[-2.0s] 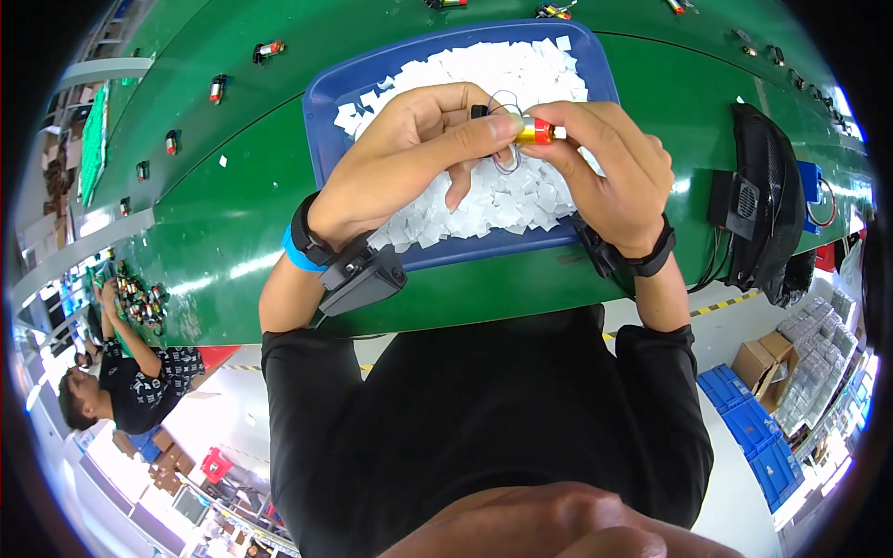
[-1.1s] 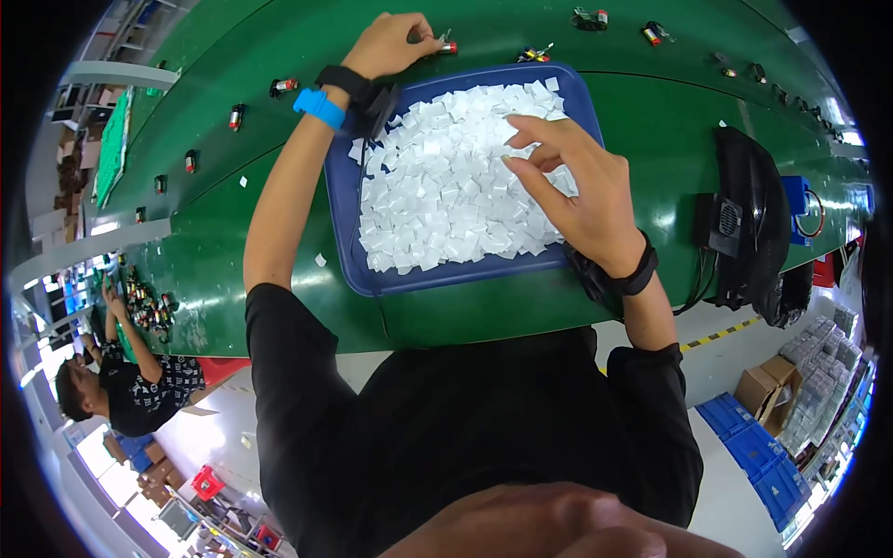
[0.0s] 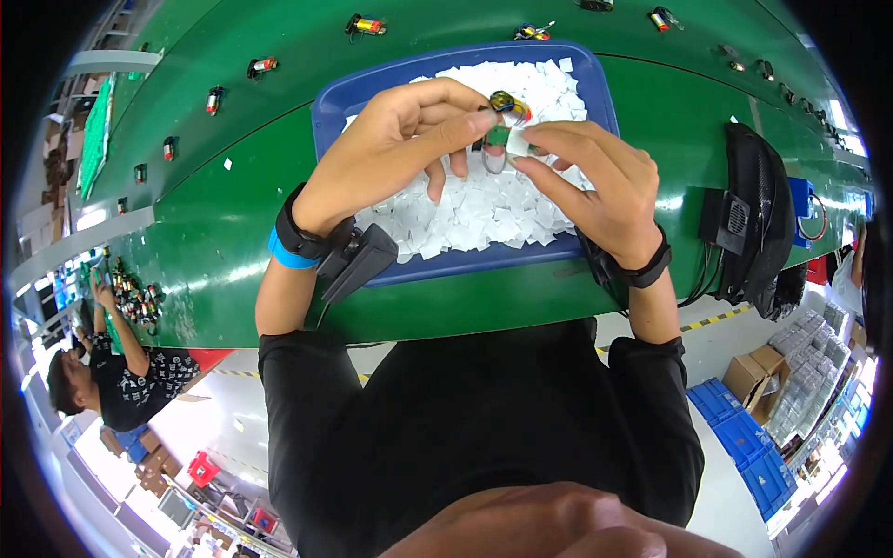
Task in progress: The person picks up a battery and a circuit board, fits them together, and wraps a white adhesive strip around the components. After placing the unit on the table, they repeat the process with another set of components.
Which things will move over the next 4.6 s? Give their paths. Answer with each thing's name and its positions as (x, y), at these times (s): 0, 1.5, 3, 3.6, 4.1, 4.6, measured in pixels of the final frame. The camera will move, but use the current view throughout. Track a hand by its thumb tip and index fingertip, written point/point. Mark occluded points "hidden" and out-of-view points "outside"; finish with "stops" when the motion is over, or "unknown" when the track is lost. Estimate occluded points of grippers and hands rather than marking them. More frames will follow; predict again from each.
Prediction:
red and yellow battery with wired circuit board: (504, 119) (533, 151) (513, 146) (512, 113) (517, 119) (521, 127)
left hand: (487, 122)/(489, 127) (506, 148)/(512, 148) (528, 177)/(530, 144) (515, 137)/(509, 94) (510, 140)/(503, 94) (513, 156)/(509, 105)
right hand: (531, 153)/(539, 139) (534, 158)/(551, 131) (542, 155)/(543, 143) (551, 148)/(573, 108) (534, 139)/(538, 115) (543, 137)/(528, 119)

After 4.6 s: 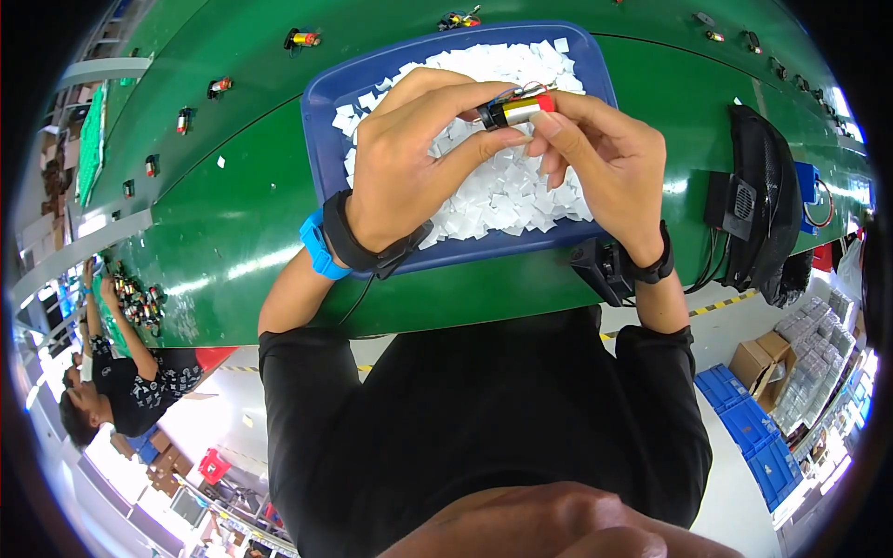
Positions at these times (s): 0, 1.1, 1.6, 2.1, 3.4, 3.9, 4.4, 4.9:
red and yellow battery with wired circuit board: (516, 109) hidden hidden (349, 18) stops
red and yellow battery with wired circuit board: (459, 20) (459, 20) (437, 22) (497, 136) (518, 106) (516, 90) (534, 120) (541, 128)
small white adhesive pad: hidden (511, 136) (509, 137) (507, 136) (524, 117) (511, 109) hidden hidden
left hand: (510, 141)/(504, 87) outside/(383, 9) (419, 8)/(410, 4) (492, 146)/(493, 131) (498, 127)/(505, 104) (487, 100)/(491, 86) (500, 138)/(494, 126) (507, 127)/(509, 108)
right hand: (541, 120)/(524, 101) (515, 147)/(515, 126) (514, 148)/(513, 131) (526, 141)/(521, 119) (539, 121)/(544, 108) (565, 103)/(556, 62) (534, 125)/(549, 94) (543, 140)/(555, 115)

